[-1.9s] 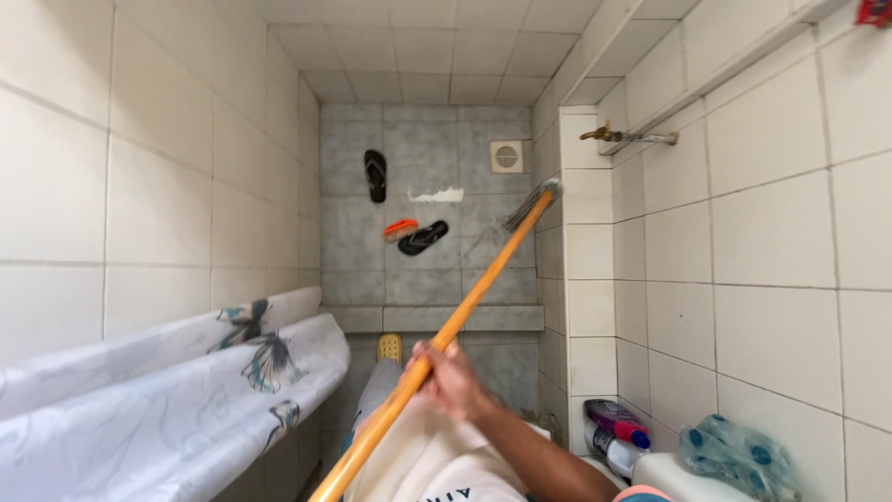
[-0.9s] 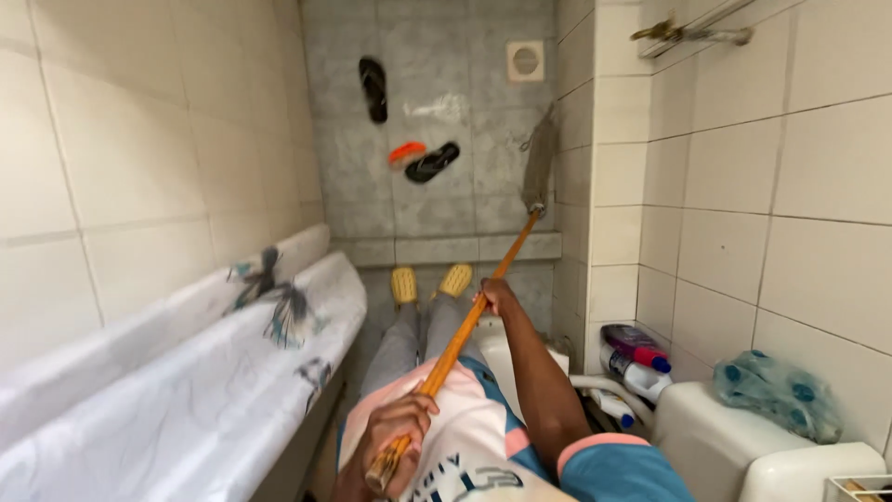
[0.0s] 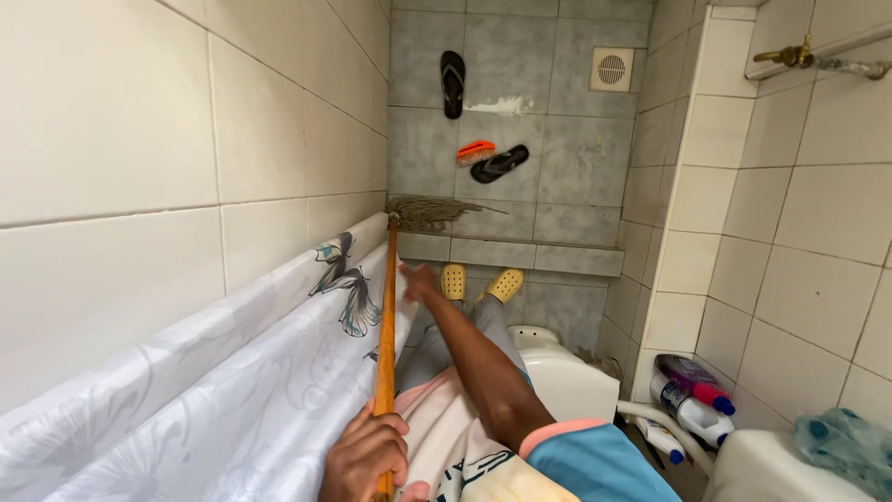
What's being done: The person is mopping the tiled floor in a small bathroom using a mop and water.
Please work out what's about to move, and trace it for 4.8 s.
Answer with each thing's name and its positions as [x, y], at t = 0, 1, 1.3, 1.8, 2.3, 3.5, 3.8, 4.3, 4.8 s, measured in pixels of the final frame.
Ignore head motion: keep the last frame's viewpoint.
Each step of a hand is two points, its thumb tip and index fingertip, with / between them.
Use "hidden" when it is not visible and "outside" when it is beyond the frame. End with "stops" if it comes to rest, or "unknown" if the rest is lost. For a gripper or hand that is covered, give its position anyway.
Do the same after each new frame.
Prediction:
string mop with wooden handle: [390, 286] [393, 250] [409, 194] [414, 150] [422, 125] [526, 142] [474, 172] [413, 202] [420, 233]
black flip-flop: [452, 84] [452, 84] [452, 84] [452, 84] [452, 84] [452, 84] [452, 84] [437, 111] [464, 124]
left hand: [423, 472]/[385, 480] [431, 423]/[419, 435] [456, 369]/[452, 368] [451, 291]/[449, 289] [462, 260]/[460, 250] [479, 310]/[482, 294] [458, 334]/[457, 320] [413, 374]/[413, 365] [421, 410]/[416, 404]
right hand: [398, 265]/[406, 281] [388, 274]/[383, 280] [406, 219]/[409, 222] [411, 192]/[413, 180] [416, 160]/[416, 149] [494, 177]/[508, 166] [453, 210]/[469, 195] [400, 245]/[401, 232] [406, 275]/[407, 270]

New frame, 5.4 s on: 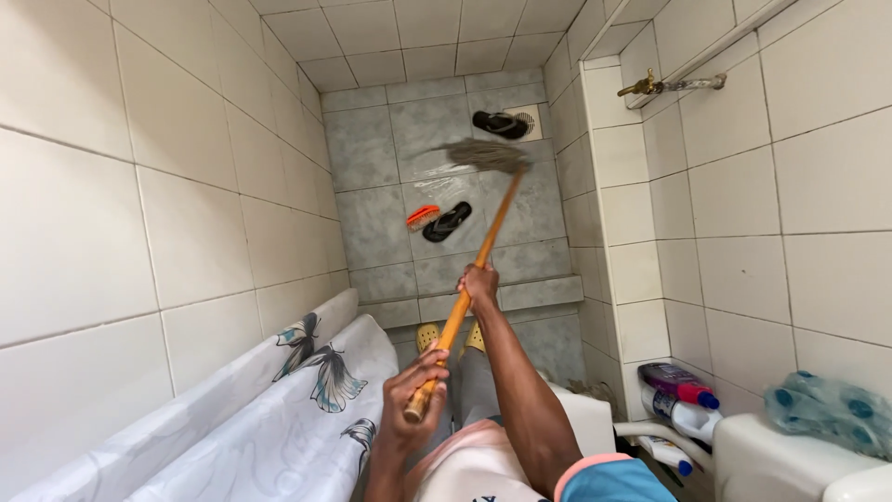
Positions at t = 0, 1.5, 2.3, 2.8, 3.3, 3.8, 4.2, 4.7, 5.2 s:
string mop with wooden handle: [485, 251] [409, 326] [471, 308] [369, 341] [373, 382] [482, 341] [512, 342] [403, 377] [347, 374]
black flip-flop: [447, 222] [447, 222] [543, 184] stops
orange scrub brush: [422, 216] [422, 216] [474, 168] stops
left hand: [439, 386]/[443, 377] [413, 500]/outside outside outside outside outside outside outside outside
right hand: [469, 268]/[466, 269] [393, 353]/[397, 359] [436, 350]/[435, 357] [353, 374]/[357, 379] [365, 417]/[369, 421] [462, 351]/[467, 354] [480, 355]/[483, 363] [381, 401]/[382, 407] [339, 402]/[345, 406]

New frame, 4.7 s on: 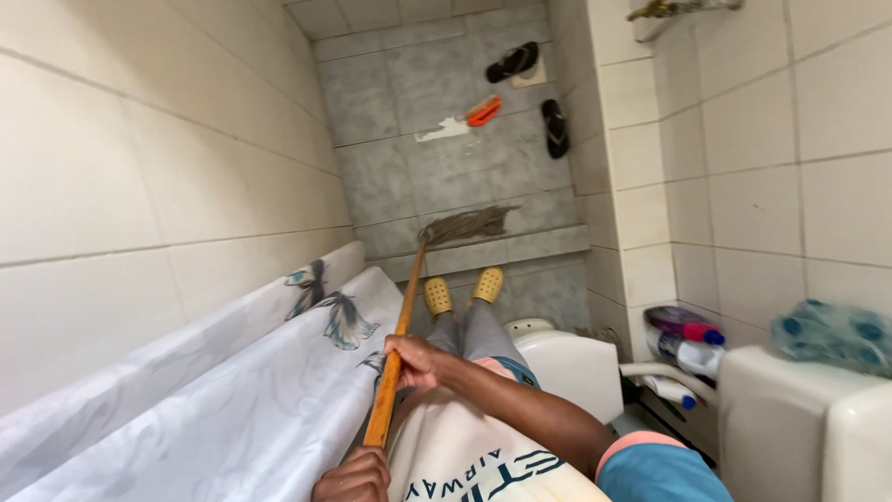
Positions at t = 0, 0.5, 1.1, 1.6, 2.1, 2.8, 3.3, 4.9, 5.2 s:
string mop with wooden handle: [404, 318] [348, 317] [343, 188] [372, 153] [450, 130] [386, 175] [372, 240] [346, 307] [385, 303]
left hand: outside [380, 464]/[363, 483] [387, 293]/[383, 292] [419, 247]/[415, 233] [465, 235]/[465, 220] [369, 356]/[369, 343] [395, 375]/[394, 364] [345, 440]/[343, 465] [359, 443]/[347, 465]
right hand: [384, 346]/[384, 352] [343, 350]/[348, 352] [340, 224]/[357, 226] [373, 191]/[376, 198] [442, 165]/[442, 179] [359, 240]/[376, 238] [363, 287]/[364, 298] [328, 329]/[327, 336] [364, 317]/[364, 321]

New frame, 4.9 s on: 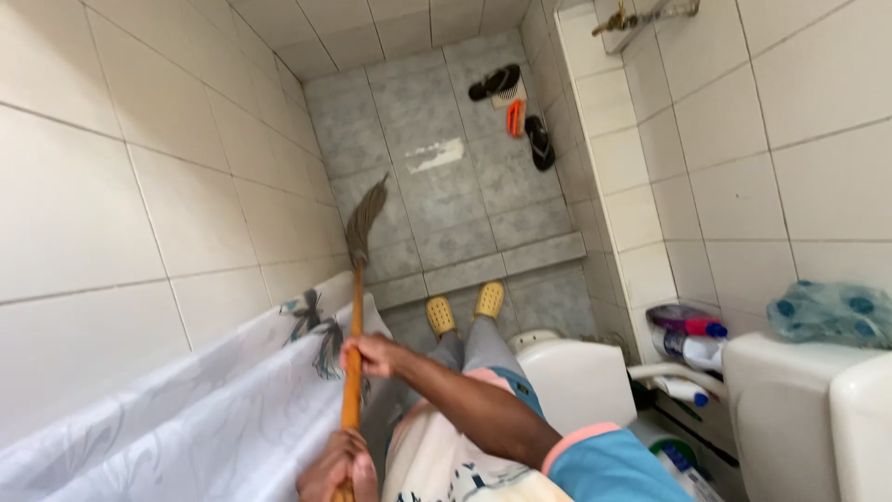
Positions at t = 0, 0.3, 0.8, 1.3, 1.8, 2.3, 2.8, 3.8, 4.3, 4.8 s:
string mop with wooden handle: [357, 321] [394, 313] [434, 219] [384, 268] [362, 328] [478, 297] [532, 259] [522, 185] [469, 215] [410, 300]
black flip-flop: [539, 142] [539, 142] [539, 142] [539, 142] [539, 142] [539, 142] [539, 142] [552, 66] [539, 76] [539, 76]
orange scrub brush: [516, 119] [516, 119] [516, 119] [516, 119] [516, 119] [516, 119] [516, 119] [528, 94] [513, 105] [513, 105]
left hand: [362, 448]/[362, 474] [374, 447]/[364, 471] [335, 387]/[350, 387] [316, 435]/[308, 442] [360, 469]/[336, 476] [452, 415]/[425, 424] [490, 312]/[474, 323] [490, 316]/[478, 324] unknown
right hand: [342, 345]/[341, 352] [376, 330]/[376, 334] [407, 236]/[409, 244] [342, 309]/[349, 315] [337, 352]/[340, 357] [441, 308]/[442, 312] [490, 265]/[493, 268] [483, 209]/[483, 215] [422, 266]/[425, 257] [369, 329]/[372, 335]

